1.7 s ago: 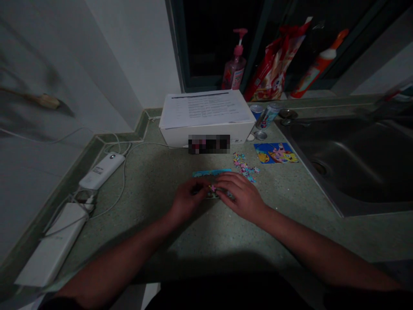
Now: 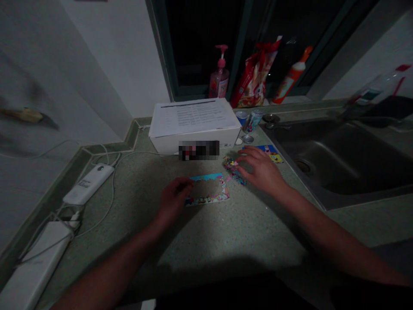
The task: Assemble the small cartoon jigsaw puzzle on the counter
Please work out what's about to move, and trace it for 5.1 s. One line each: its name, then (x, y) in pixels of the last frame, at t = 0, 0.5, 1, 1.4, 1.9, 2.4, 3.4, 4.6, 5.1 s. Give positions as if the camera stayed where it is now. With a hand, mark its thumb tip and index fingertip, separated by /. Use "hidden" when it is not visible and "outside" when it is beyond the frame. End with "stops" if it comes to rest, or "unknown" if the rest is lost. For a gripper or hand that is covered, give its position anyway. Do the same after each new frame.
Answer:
pink and yellow jigsaw piece: (234, 163) (237, 171) hidden hidden hidden hidden hidden hidden hidden
dark multicolored jigsaw piece: hidden hidden hidden hidden hidden (227, 158) (228, 157) (206, 192) (203, 191)
left hand: (190, 186)/(191, 184) (191, 187)/(191, 185) (191, 186)/(192, 184) (191, 187)/(192, 185) (191, 187)/(192, 185) (191, 187)/(193, 185) (191, 187)/(193, 185) (202, 196)/(202, 195) (201, 195)/(199, 195)
right hand: (235, 166)/(232, 162) (238, 172)/(236, 171) (228, 161)/(225, 158) (232, 164)/(228, 160) (234, 163)/(230, 161) (227, 158)/(229, 158) (231, 157)/(230, 159) (210, 190)/(207, 191) (205, 195)/(202, 191)

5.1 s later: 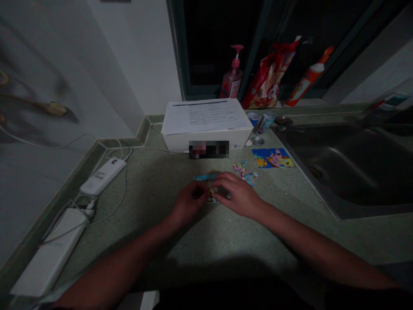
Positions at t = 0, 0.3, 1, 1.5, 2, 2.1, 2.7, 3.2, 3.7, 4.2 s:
left hand: (210, 193)/(207, 193) (210, 192)/(207, 192) (202, 186)/(202, 185) stops

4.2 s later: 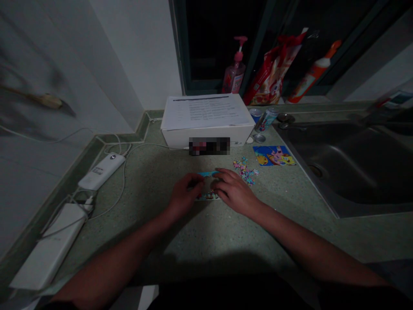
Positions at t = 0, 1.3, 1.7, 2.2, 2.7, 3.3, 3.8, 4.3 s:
pink and yellow jigsaw piece: hidden hidden hidden hidden (245, 171) (216, 190) (213, 195) (212, 194)
left hand: (203, 184)/(203, 182) (195, 179)/(198, 174) (197, 187)/(199, 174) (192, 180)/(195, 175) (193, 181)/(195, 175) (208, 194)/(208, 192) (213, 197)/(209, 197) (212, 198)/(209, 196)
right hand: (216, 189)/(212, 190) (228, 177)/(224, 174) (244, 171)/(235, 168) (246, 170)/(243, 168) (246, 172)/(243, 170) (223, 191)/(216, 189) (216, 200)/(211, 197) (216, 198)/(215, 194)

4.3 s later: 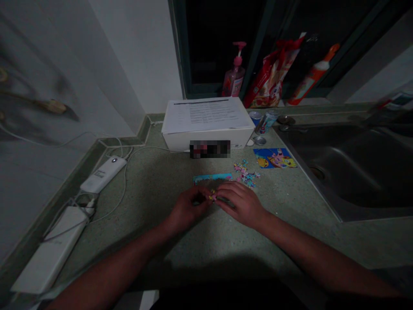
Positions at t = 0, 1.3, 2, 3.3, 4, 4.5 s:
pink and yellow jigsaw piece: (212, 197) (221, 187) (218, 190) (216, 191) stops
left hand: (213, 201)/(209, 199) (197, 187)/(199, 185) (204, 194)/(208, 194) (202, 193)/(207, 192) (208, 201)/(215, 196) (208, 202)/(215, 198)
right hand: (216, 201)/(215, 197) (223, 190)/(222, 186) (219, 194)/(220, 188) (218, 193)/(216, 191) stops

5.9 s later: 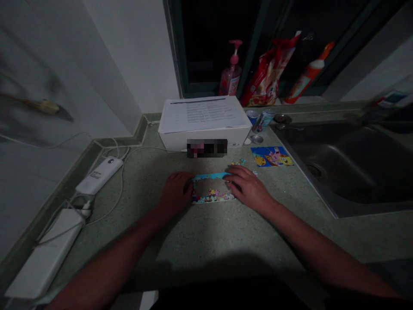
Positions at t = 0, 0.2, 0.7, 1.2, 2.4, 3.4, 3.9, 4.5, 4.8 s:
pale patterned jigsaw piece: hidden hidden hidden hidden (239, 165) (210, 196) (210, 195) (211, 198) (210, 199)
left hand: (190, 184)/(195, 178) (189, 183)/(194, 177) (189, 182)/(194, 177) (190, 183)/(194, 177) (190, 183)/(195, 178) (207, 197)/(206, 196) (207, 196)/(206, 196) (208, 199)/(207, 199) (207, 201)/(210, 199)
right hand: (228, 183)/(223, 180) (240, 173)/(234, 170) (240, 167)/(236, 164) (239, 166)/(236, 162) (241, 166)/(237, 163) (213, 197)/(211, 198) (215, 196)/(213, 197) (214, 197)/(214, 198) (213, 200)/(213, 202)

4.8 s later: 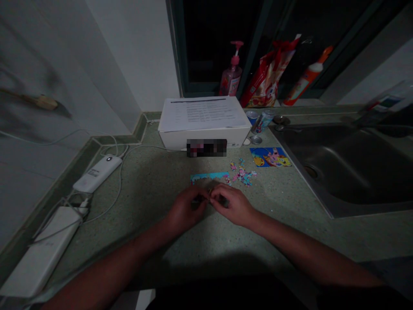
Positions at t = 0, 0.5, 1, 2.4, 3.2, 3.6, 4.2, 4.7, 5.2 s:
pale patterned jigsaw piece: (209, 198) (210, 197) (209, 195) (210, 187) stops
left hand: (206, 201)/(209, 199) (205, 196)/(204, 196) (204, 195)/(202, 195) (203, 196)/(207, 195) (204, 198)/(210, 192) stops
right hand: (212, 199)/(212, 201) (211, 200)/(207, 196) (212, 198)/(209, 193) (215, 186)/(213, 185) (213, 187)/(212, 188) stops

